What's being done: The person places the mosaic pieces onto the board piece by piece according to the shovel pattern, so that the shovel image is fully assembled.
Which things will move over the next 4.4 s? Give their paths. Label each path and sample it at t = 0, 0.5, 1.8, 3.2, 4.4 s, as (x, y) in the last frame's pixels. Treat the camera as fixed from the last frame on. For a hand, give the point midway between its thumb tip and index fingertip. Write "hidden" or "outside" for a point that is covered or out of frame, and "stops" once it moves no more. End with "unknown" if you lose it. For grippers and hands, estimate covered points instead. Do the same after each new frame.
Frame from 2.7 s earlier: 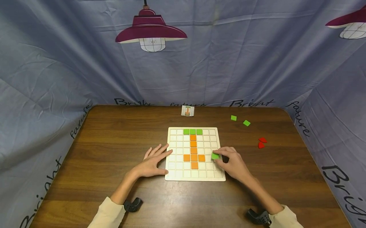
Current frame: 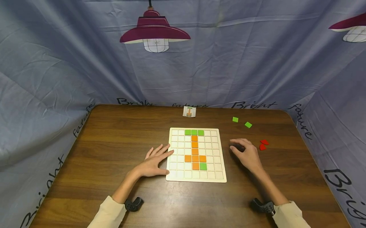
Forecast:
green square tile: (248, 125) (248, 125) (246, 125) (194, 158) (188, 165)
right hand: (235, 145) (249, 133) (251, 125) (196, 159) (190, 167)

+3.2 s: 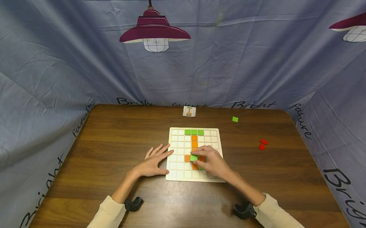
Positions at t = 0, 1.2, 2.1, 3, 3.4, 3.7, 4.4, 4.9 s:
green square tile: (194, 158) (188, 165) stops
right hand: (196, 158) (190, 167) (192, 163) (233, 129) (238, 123) (240, 120) stops

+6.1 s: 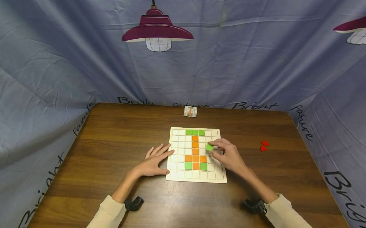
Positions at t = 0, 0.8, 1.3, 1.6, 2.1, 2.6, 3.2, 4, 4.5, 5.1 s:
green square tile: (209, 148) (198, 173) stops
right hand: (214, 149) (203, 174) (201, 176) (200, 176) (203, 173) (225, 162) (257, 155) (273, 152) (273, 144) (268, 139)

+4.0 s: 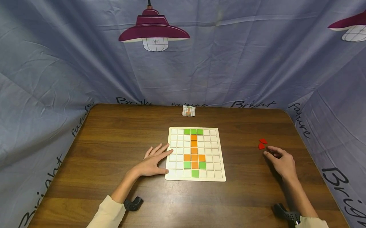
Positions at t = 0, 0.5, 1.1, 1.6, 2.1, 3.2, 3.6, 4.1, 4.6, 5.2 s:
red quarter-circle tile: (263, 141) (263, 141) (260, 138) (257, 137) (249, 136) (205, 169) (203, 172) stops
right hand: (271, 149) (271, 142) (266, 137) (261, 136) (252, 136) (207, 170) (205, 174) stops

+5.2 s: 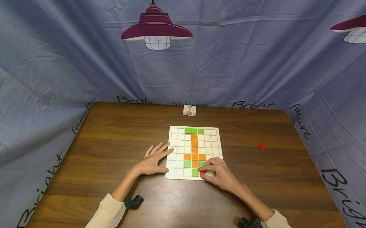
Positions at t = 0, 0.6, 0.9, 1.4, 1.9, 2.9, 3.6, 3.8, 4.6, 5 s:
red quarter-circle tile: (261, 146) (261, 146) (261, 146) (261, 146) (260, 145) (232, 147) (197, 163) (193, 165) (188, 171) (188, 171)
right hand: (203, 175) (222, 161) (247, 152) (269, 149) (264, 146) (236, 149) (201, 165) (195, 167) (191, 173) (191, 173)

